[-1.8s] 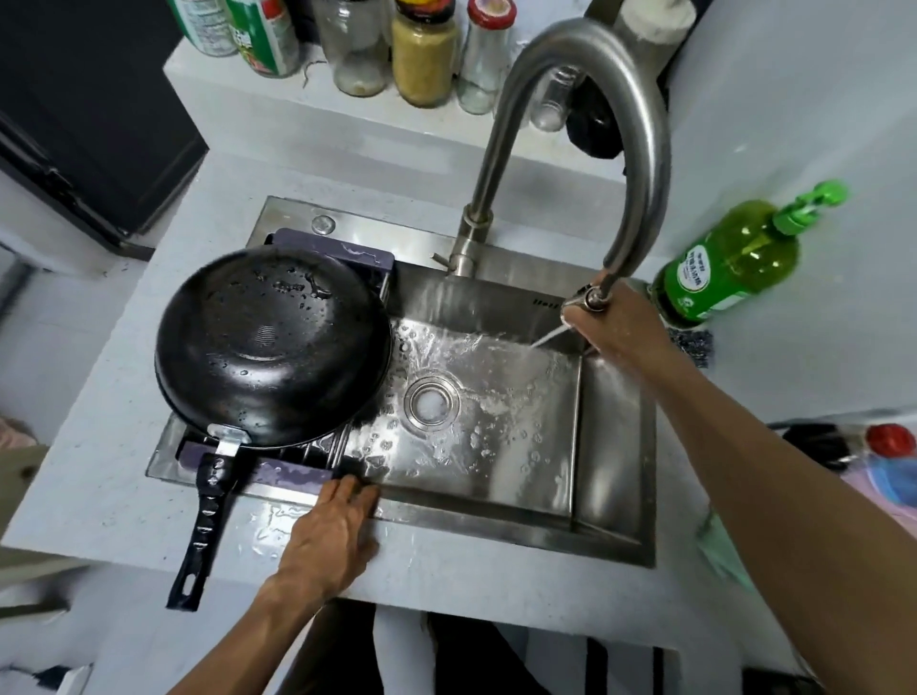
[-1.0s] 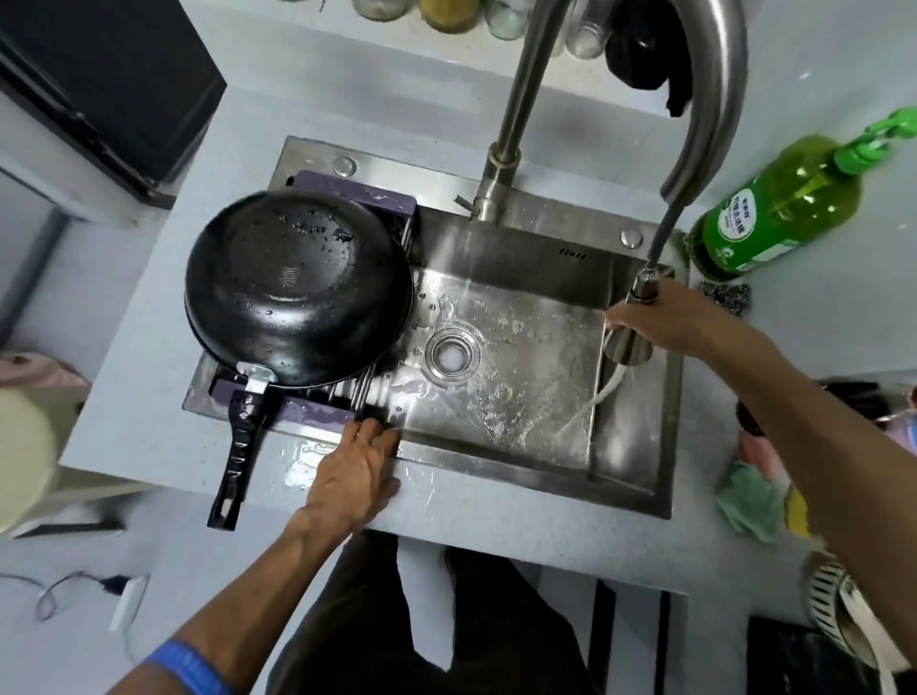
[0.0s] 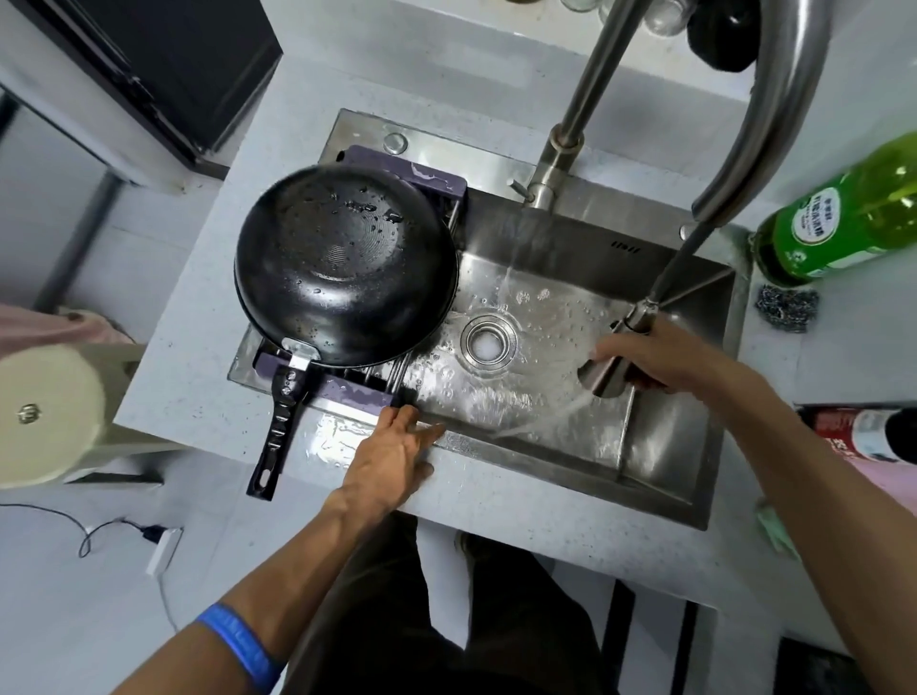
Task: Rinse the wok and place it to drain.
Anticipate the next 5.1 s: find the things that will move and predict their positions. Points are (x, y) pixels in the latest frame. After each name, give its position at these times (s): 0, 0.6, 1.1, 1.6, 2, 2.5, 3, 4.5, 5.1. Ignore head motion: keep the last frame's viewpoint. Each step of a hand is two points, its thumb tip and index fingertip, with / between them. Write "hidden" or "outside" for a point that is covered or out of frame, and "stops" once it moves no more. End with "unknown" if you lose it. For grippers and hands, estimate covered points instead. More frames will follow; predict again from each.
steel pull-out faucet spray head: (613, 361) (591, 370) (583, 305) (577, 294) (566, 294) (561, 296) (576, 254) (650, 333) (514, 330)
left hand: (432, 458)/(445, 417) (434, 457)/(443, 428) (438, 454)/(450, 425) (435, 452)/(442, 425) (434, 451)/(440, 423) (434, 452)/(438, 430) (434, 453)/(445, 419) (433, 452)/(439, 419) (480, 370)/(482, 372)
right hand: (590, 348)/(607, 367) (575, 358)/(595, 376) (567, 295)/(578, 313) (559, 288)/(573, 295) (549, 288)/(566, 295) (549, 289)/(565, 297) (561, 253)/(583, 257) (619, 325)/(641, 337) (505, 315)/(512, 340)

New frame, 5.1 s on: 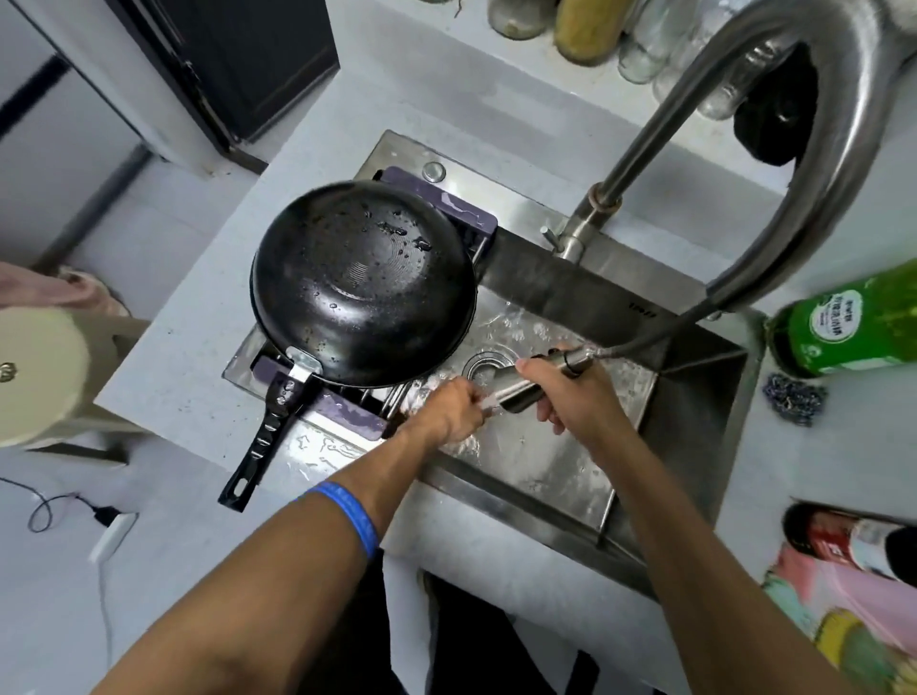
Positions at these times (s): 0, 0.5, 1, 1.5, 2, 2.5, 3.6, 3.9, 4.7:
steel pull-out faucet spray head: (527, 381) (498, 358) (503, 297) (506, 224) (515, 229) (604, 303) (664, 383) (672, 393) (634, 419)
left hand: (482, 411)/(483, 413) (460, 382)/(463, 401) (415, 394)/(423, 399) (391, 444)/(395, 441) (390, 446)/(399, 442) (394, 452)/(404, 441) (392, 456)/(400, 448) stops
right hand: (521, 364)/(524, 391) (496, 345)/(498, 356) (487, 287)/(488, 288) (494, 219)/(497, 231) (498, 224)/(510, 222) (586, 301)/(592, 300) (641, 384)/(659, 399) (637, 390)/(656, 413) (603, 401)/(617, 421)

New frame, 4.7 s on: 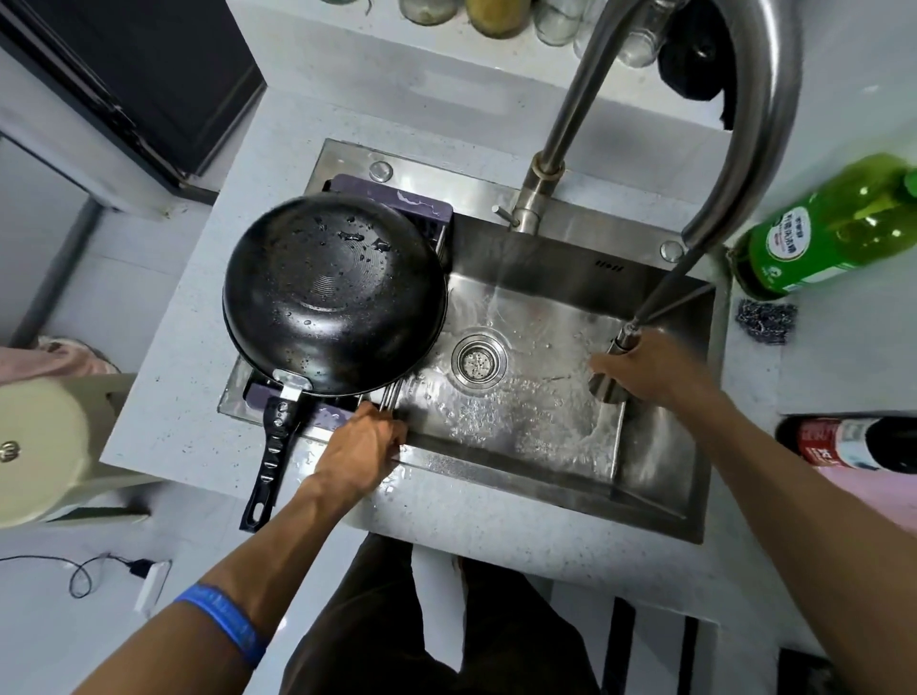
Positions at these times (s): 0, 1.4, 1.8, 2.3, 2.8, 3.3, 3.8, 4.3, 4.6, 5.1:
steel pull-out faucet spray head: (615, 371) (525, 336) (519, 293) (598, 289) (599, 337) (630, 357) (546, 350) (582, 259) (577, 278) (577, 278)
left hand: (397, 455)/(405, 447) (399, 453)/(403, 446) (395, 455)/(403, 447) (397, 450)/(402, 448) (398, 449)/(402, 448) (399, 451)/(403, 447) (397, 447)/(406, 441) (417, 441)/(409, 438) (484, 376)/(493, 390) (542, 327)/(533, 334)
right hand: (582, 359)/(600, 376) (519, 324)/(515, 331) (520, 290)/(522, 288) (577, 288)/(587, 278) (582, 340)/(590, 350) (611, 357)/(618, 374) (525, 348)/(528, 339) (548, 248)/(554, 248) (595, 305)/(568, 291) (536, 324)/(502, 318)

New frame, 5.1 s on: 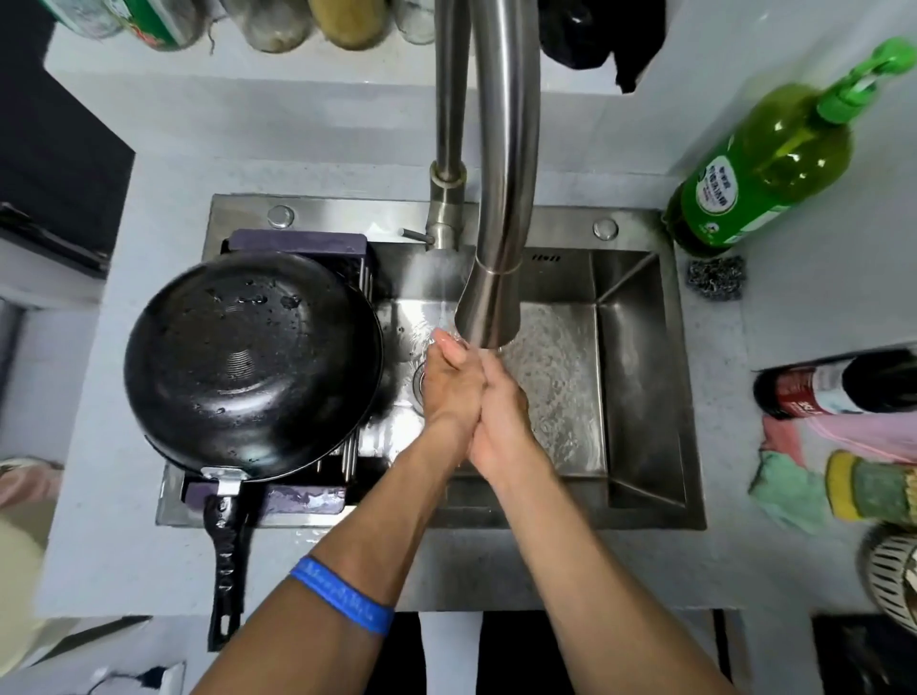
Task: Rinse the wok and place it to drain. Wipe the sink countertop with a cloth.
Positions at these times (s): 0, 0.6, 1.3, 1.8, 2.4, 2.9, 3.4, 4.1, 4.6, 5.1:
pink and green cloth: (787, 483) (787, 483) (825, 532) (875, 569) (906, 561) (886, 624) (750, 562) (599, 575) (517, 576) (366, 577)
left hand: (483, 348)/(477, 355) (556, 463)/(539, 434) (709, 512)/(720, 494) (784, 508)/(795, 492) (771, 487)/(793, 475) (763, 538)/(779, 536) (667, 571)/(683, 572) (501, 575)/(521, 565) (247, 592)/(224, 560) (246, 598)/(220, 586)
right hand: (475, 347)/(438, 349) (624, 486)/(624, 459) (764, 517)/(793, 529) (797, 508)/(837, 509) (857, 520)/(899, 518) (845, 561)/(866, 557) (705, 558)/(685, 505) (528, 569)/(548, 515) (493, 553)/(523, 508) (388, 570)/(416, 518)

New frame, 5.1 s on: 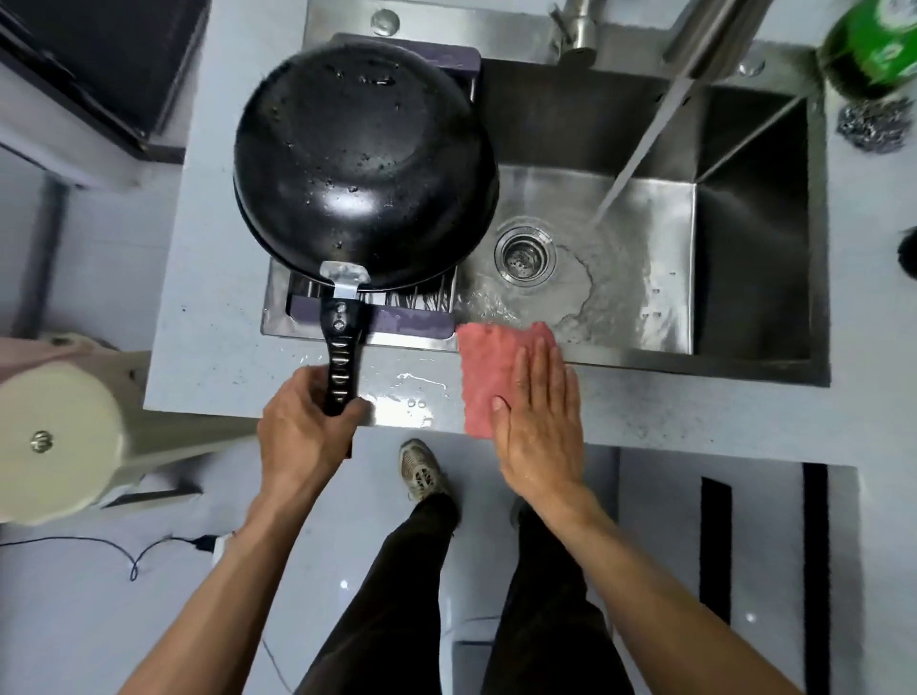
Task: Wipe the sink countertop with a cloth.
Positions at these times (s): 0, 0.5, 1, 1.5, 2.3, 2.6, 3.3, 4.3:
black wok: (365, 169) (370, 165) (403, 176) (396, 180) stops
pink and green cloth: (502, 374) (397, 356) (342, 361) (234, 350) (206, 186) (227, 107) outside outside
left hand: (365, 398)/(339, 384) (373, 401)/(340, 394) (361, 394)/(352, 390) (186, 415)/(208, 391) (129, 283)/(147, 255) (156, 201)/(162, 172) (255, 119)/(249, 34) (347, 44)/outside
right hand: (499, 395)/(527, 350) (392, 389)/(395, 359) (414, 399)/(446, 386) (250, 419)/(224, 374) (174, 242)/(182, 191) (185, 146)/(199, 90) outside (444, 14)/outside

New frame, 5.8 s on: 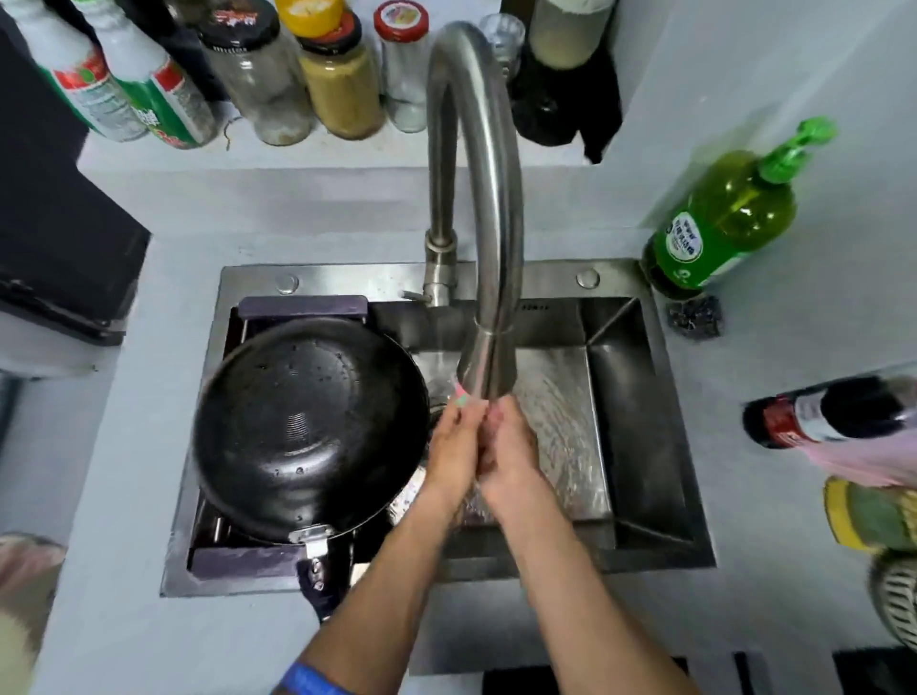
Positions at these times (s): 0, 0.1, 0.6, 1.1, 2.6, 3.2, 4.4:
pink and green cloth: (470, 401) (482, 404) hidden hidden (621, 489) (742, 554) (699, 419)
left hand: (479, 410)/(489, 402) (481, 417)/(495, 403) (475, 410)/(480, 408) (436, 401)/(449, 408) (635, 505)/(631, 472) (733, 504)/(761, 499) (703, 463)/(703, 431)
right hand: (487, 400)/(469, 398) (485, 405)/(474, 396) (474, 411)/(456, 417) (461, 419)/(460, 405) (650, 464)/(629, 438) (774, 556)/(793, 546) (709, 343)/(700, 312)

